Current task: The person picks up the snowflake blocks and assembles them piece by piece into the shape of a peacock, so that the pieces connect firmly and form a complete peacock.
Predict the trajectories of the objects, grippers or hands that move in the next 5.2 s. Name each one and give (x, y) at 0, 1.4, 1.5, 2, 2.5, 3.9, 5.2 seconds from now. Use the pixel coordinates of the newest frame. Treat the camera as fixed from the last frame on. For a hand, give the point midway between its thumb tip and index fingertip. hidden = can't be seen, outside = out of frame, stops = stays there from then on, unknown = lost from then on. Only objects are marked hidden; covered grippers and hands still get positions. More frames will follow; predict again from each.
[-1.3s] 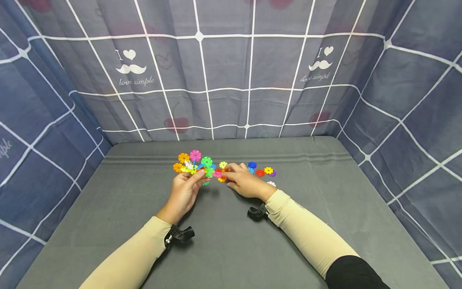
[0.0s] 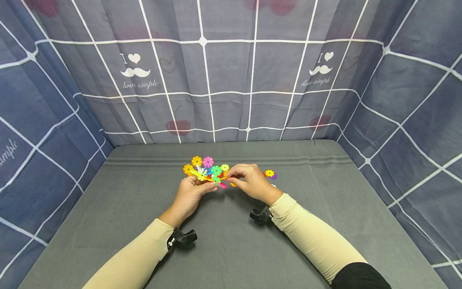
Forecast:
orange snowflake block: (224, 178) (220, 178) (221, 180) (220, 185) (221, 188) stops
yellow snowflake block: (233, 185) (234, 182) (234, 184) (234, 174) (226, 181) (224, 184) (222, 182)
right hand: (224, 182) (232, 184) (231, 186) (231, 175) (225, 180) (220, 187) (217, 181)

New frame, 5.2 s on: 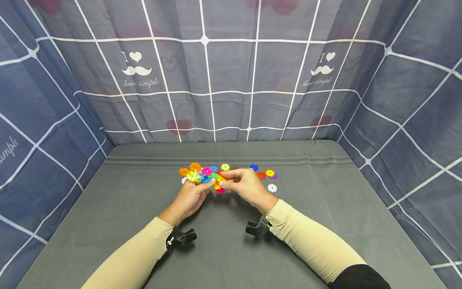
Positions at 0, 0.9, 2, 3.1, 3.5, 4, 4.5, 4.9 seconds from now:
white snowflake block: (272, 188) (272, 188) (272, 188) (272, 188) (272, 187) (236, 178) (230, 180) (228, 180)
right hand: (217, 181) (218, 182) (220, 181) (249, 175) (272, 190) (235, 179) (226, 180) (225, 180)

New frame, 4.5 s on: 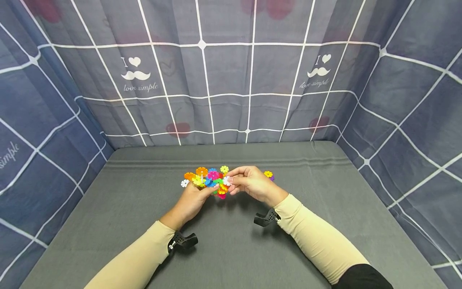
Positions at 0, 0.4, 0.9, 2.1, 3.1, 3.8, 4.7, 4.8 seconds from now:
white snowflake block: (227, 181) (226, 182) (225, 184) (220, 178) (227, 190) (227, 192) (219, 181) (220, 181)
red snowflake block: (261, 176) (261, 176) (261, 176) (260, 174) (228, 183) (227, 186) (220, 177) (220, 176)
right hand: (224, 181) (223, 182) (222, 184) (256, 176) (226, 185) (225, 187) (246, 167) (249, 169)

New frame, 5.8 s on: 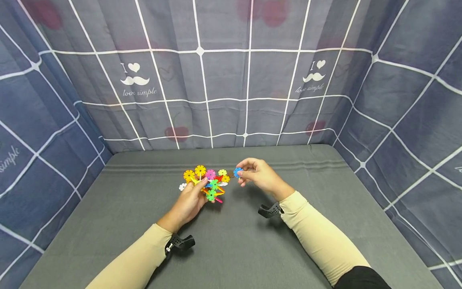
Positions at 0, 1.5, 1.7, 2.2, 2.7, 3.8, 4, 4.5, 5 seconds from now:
multicolored snowflake block assembly: (206, 182) (209, 187) (208, 187) (208, 187) (209, 188) (203, 190) (203, 191) (205, 193) (202, 189)
white snowflake block: (223, 184) (225, 193) (225, 192) (224, 191) (223, 194) (216, 198) (217, 199) (216, 203) (217, 194)
light blue snowflake block: (238, 173) (224, 179) (223, 179) (222, 179) (222, 182) (216, 186) (217, 187) (217, 189) (215, 184)
right hand: (235, 174) (224, 181) (224, 181) (223, 182) (222, 185) (216, 189) (216, 189) (217, 192) (262, 175)

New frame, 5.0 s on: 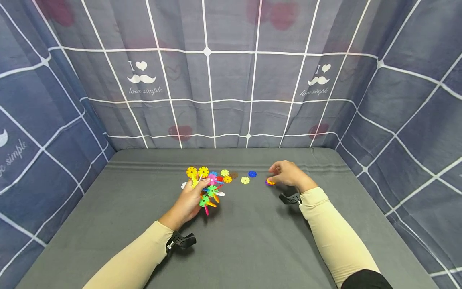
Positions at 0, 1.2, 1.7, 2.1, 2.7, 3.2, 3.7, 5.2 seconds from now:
multicolored snowflake block assembly: (206, 188) (212, 193) (211, 193) (211, 194) (213, 195) (208, 192) (212, 193) (219, 199)
white snowflake block: (220, 193) (223, 204) (222, 204) (222, 204) (223, 206) (219, 202) (222, 205) hidden
light blue snowflake block: (219, 184) (225, 192) (224, 193) (224, 193) (224, 194) (220, 190) (223, 194) hidden
golden yellow snowflake block: (271, 181) (227, 183) (225, 185) (224, 186) (227, 188) (222, 184) (226, 189) hidden
purple snowflake block: (269, 183) (269, 183) (269, 183) (269, 183) (269, 183) (270, 183) (254, 183) (233, 195)
left hand: (207, 180) (216, 186) (216, 186) (214, 187) (216, 187) (211, 185) (217, 190) (225, 196)
right hand: (264, 177) (226, 185) (225, 187) (223, 188) (228, 183) (268, 185) (252, 183) (230, 193)

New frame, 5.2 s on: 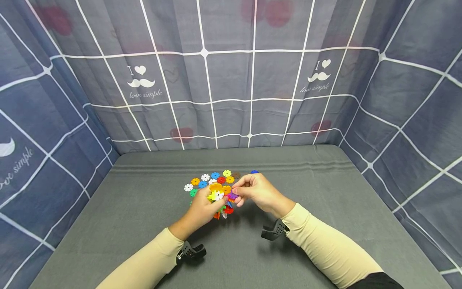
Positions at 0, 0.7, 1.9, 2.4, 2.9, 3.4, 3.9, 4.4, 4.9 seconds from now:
white snowflake block: hidden (225, 205) (227, 213) (226, 214) (225, 215) (220, 218) (219, 219) (221, 212) (221, 214)
red snowflake block: hidden (227, 198) (231, 207) (230, 208) (228, 209) (225, 212) (224, 214) (224, 206) (226, 209)
light blue snowflake block: hidden (227, 194) (233, 200) (233, 201) (231, 203) (227, 207) (227, 208) (226, 200) (228, 203)
golden yellow snowflake block: hidden (229, 188) (236, 194) (235, 194) (234, 197) (231, 200) (232, 202) (229, 194) (231, 198)
pale yellow snowflake block: (247, 180) (247, 180) (233, 179) (232, 181) (229, 183) (228, 188) (227, 189) (227, 184) (229, 187)
left hand: (226, 196) (216, 185) (217, 188) (216, 189) (218, 187) (218, 190) (220, 191) (214, 188) (216, 191)
right hand: (230, 193) (244, 178) (234, 181) (232, 183) (230, 187) (229, 193) (228, 194) (238, 180) (248, 182)

